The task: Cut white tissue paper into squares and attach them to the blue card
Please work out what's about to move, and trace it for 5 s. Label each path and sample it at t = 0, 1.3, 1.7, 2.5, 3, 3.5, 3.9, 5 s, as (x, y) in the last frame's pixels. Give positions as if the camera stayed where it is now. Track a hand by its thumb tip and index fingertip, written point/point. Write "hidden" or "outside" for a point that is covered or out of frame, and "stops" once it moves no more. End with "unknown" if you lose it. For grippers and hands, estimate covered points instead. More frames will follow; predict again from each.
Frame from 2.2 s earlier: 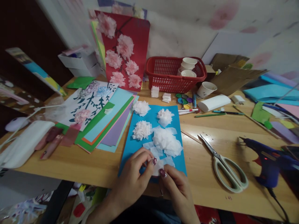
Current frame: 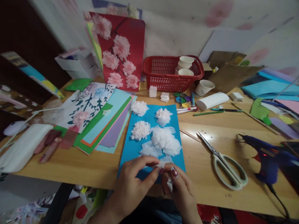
left hand: (158, 168)/(160, 166) (159, 170)/(168, 169) (155, 166)/(162, 168) (146, 151)/(146, 156) (141, 151)/(144, 143) (160, 166)/(163, 164) (163, 172)/(158, 176) (148, 153)/(143, 150)
right hand: (171, 168)/(159, 176) (164, 169)/(162, 180) (164, 169)/(161, 181) (160, 168)/(159, 183) (164, 164)/(164, 177) (169, 165)/(159, 171) (165, 168)/(160, 177) (164, 167)/(161, 175)

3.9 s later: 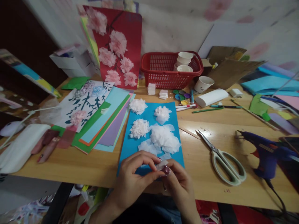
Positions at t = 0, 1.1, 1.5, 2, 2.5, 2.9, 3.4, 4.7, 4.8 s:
small stack of white tissue squares: hidden hidden hidden (170, 165) (162, 171) (164, 190) (165, 200) hidden hidden
white tissue paper square: (162, 165) (156, 161) (155, 158) (154, 159) hidden hidden hidden hidden hidden
left hand: (162, 170)/(157, 174) (146, 151)/(142, 148) (137, 144)/(132, 142) (136, 154)/(138, 153) (151, 167)/(151, 169) (159, 195)/(160, 189) (159, 201)/(153, 205) (148, 174)/(140, 170) (150, 171)/(144, 168)
right hand: (164, 166)/(159, 175) (163, 165)/(160, 173) (163, 161)/(160, 170) (175, 157)/(170, 149) (173, 179)/(167, 155) (167, 203)/(173, 165) (165, 214)/(169, 187) (169, 186)/(159, 184) (160, 188)/(156, 183)

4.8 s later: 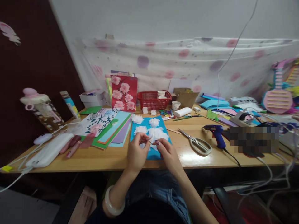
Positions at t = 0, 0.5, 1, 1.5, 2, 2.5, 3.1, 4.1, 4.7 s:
left hand: (151, 142)/(147, 140) (144, 135)/(144, 135) (157, 147)/(158, 143) (152, 147)/(149, 151) (155, 147)/(153, 146) (155, 149)/(151, 153) (156, 151)/(152, 154) (152, 149)/(157, 149) (152, 150)/(156, 148)
right hand: (157, 142)/(156, 148) (157, 140)/(160, 150) (163, 138)/(164, 153) (156, 146)/(156, 145) (157, 145)/(157, 149) (156, 146)/(157, 151) (156, 149)/(156, 154) (159, 147)/(156, 151) (156, 148)/(156, 152)

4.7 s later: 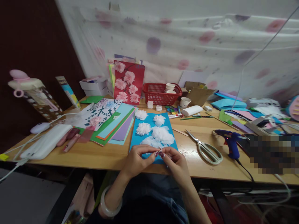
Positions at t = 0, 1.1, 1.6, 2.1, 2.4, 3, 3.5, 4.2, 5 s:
left hand: (156, 153)/(161, 152) (145, 142)/(144, 133) (158, 150)/(162, 149) (157, 149)/(158, 149) (155, 149)/(159, 150) (158, 152)/(160, 154) (158, 152)/(161, 154) (150, 145)/(153, 145) (144, 141)/(145, 145)
right hand: (161, 152)/(160, 155) (165, 149)/(165, 150) (162, 150)/(160, 153) (160, 152)/(157, 155) (161, 152)/(157, 154) (161, 152)/(158, 157) (161, 152)/(160, 158) (163, 154)/(160, 155) (165, 148)/(163, 150)

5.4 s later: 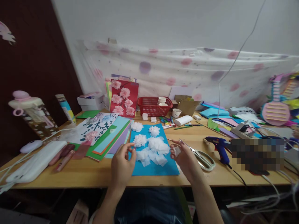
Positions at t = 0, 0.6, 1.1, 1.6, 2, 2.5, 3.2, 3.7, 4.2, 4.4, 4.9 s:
small stack of white tissue squares: (177, 151) (158, 157) (156, 160) (160, 159) (163, 163) hidden hidden hidden hidden hidden hidden
white tissue paper square: hidden hidden hidden (155, 160) (146, 157) (151, 158) (153, 161) stops
left hand: (135, 150)/(136, 147) (152, 158)/(156, 160) (151, 162)/(156, 165) (150, 161)/(150, 163) (144, 156)/(139, 158) (150, 164)/(144, 154) (149, 164)/(143, 150) (149, 164)/(145, 151) (149, 168)/(144, 151) (149, 167)/(144, 151) (148, 166)/(141, 149)
right hand: (178, 141)/(170, 143) (164, 154)/(157, 147) (158, 160)/(155, 149) (158, 159)/(156, 152) (163, 161)/(161, 157) (155, 163)/(156, 171) (154, 165)/(151, 170) (154, 166)/(150, 170) stops

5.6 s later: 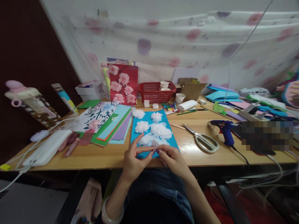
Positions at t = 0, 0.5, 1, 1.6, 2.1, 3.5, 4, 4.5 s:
left hand: (152, 151)/(143, 134) (152, 151)/(146, 133) (150, 150)/(140, 133) (147, 148)/(138, 131) (153, 149)/(142, 133) (148, 145)/(140, 133) (142, 140)/(142, 137) (148, 143)/(151, 144)
right hand: (156, 149)/(151, 153) (156, 148)/(151, 152) (155, 150)/(152, 153) (157, 151)/(155, 156) (157, 151)/(155, 156) (159, 149)/(163, 158) (158, 147)/(161, 157) (158, 148)/(162, 159)

